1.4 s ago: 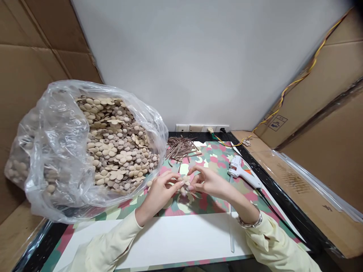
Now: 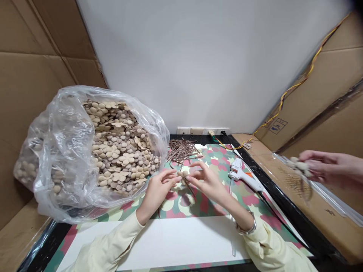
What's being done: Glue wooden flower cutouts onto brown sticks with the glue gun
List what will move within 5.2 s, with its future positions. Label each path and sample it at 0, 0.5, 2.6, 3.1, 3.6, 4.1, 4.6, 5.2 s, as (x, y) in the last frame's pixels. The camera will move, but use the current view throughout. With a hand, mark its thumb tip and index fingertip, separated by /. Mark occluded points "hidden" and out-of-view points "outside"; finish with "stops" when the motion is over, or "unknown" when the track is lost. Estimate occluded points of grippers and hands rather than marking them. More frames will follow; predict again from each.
flower cutout with brown stems: (184, 179) (178, 181) (219, 163) (213, 164) (202, 164) (175, 162) (171, 161) (177, 167)
left hand: (179, 177)/(179, 175) (179, 175)/(180, 181) (218, 157)/(216, 158) (211, 158)/(209, 158) (200, 160)/(198, 157) (176, 152)/(176, 158) (175, 149)/(174, 159) (183, 162)/(176, 163)
right hand: (189, 177)/(189, 169) (188, 183)/(184, 180) unknown

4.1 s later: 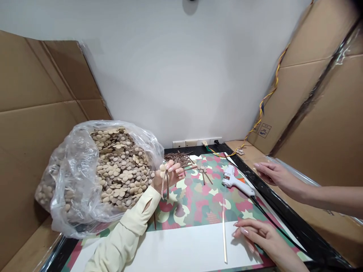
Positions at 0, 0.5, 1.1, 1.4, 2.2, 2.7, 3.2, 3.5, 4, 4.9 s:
flower cutout with brown stems: (165, 175) (161, 174) (165, 178) (166, 177) (164, 176) (166, 170) (163, 179) (160, 182) (159, 182) (164, 181)
flower cutout with brown stems: (202, 171) (202, 171) (202, 171) (199, 169) (193, 170) (187, 170) (175, 178) (173, 180) (173, 181) (177, 177)
left hand: (164, 166)/(167, 171) (162, 163)/(165, 172) (169, 174)/(166, 175) (168, 173)/(167, 174) (168, 171)/(167, 173) (167, 167)/(166, 168) (161, 176)/(162, 175) (161, 176)/(161, 178) (159, 175)/(161, 179) (166, 177)/(164, 178)
right hand: (242, 227)/(235, 229) (235, 222)/(234, 227) (214, 187)/(213, 192) (199, 168)/(200, 169) (196, 169)/(199, 172) (192, 173)/(193, 171) (181, 179)/(183, 179) (179, 182)/(181, 182) (179, 182)/(181, 182) (183, 177)/(185, 178)

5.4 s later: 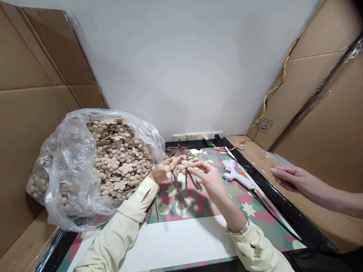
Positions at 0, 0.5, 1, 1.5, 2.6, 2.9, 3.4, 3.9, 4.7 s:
flower cutout with brown stems: (171, 171) (167, 153) (167, 154) (169, 155) (164, 151) (160, 149) stops
flower cutout with brown stems: (185, 167) (194, 166) (201, 166) stops
thin brown stick: hidden hidden hidden hidden hidden (174, 168) (180, 170) (188, 172) (191, 150)
left hand: (174, 167)/(172, 168) (168, 148)/(170, 151) (169, 148)/(170, 151) (170, 149)/(171, 153) (165, 145)/(166, 148) (160, 143)/(162, 146) stops
right hand: (192, 167)/(193, 169) (207, 165)/(204, 165) (202, 164)/(204, 167) (203, 165)/(204, 168) (192, 165)/(191, 169) (176, 167)/(176, 170) (191, 169)/(190, 170) (194, 162)/(193, 161) (200, 143)/(197, 146)

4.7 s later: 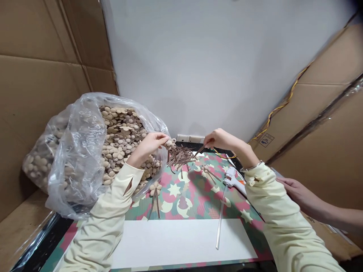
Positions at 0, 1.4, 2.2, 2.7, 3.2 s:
flower cutout with brown stems: (170, 144) (193, 165) (196, 167) (199, 169) (182, 155)
thin brown stick: (199, 151) (196, 150) (194, 156) (197, 156) (189, 163)
left hand: (172, 138)/(172, 143) (197, 155)/(197, 160) (201, 158)/(201, 164) (203, 161)/(203, 166) (184, 148)/(184, 151)
right hand: (210, 146)/(205, 148) (203, 144)/(203, 150) (200, 145)/(201, 149) (203, 145)/(203, 146) (192, 157)/(193, 159)

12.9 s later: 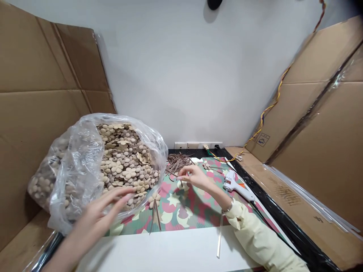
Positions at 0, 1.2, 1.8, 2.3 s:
flower cutout with brown stems: (183, 180) (182, 195) (183, 199) (181, 201)
right hand: (179, 178)/(178, 179) (181, 188)/(180, 190) (184, 188)/(185, 193) (184, 191)/(183, 196)

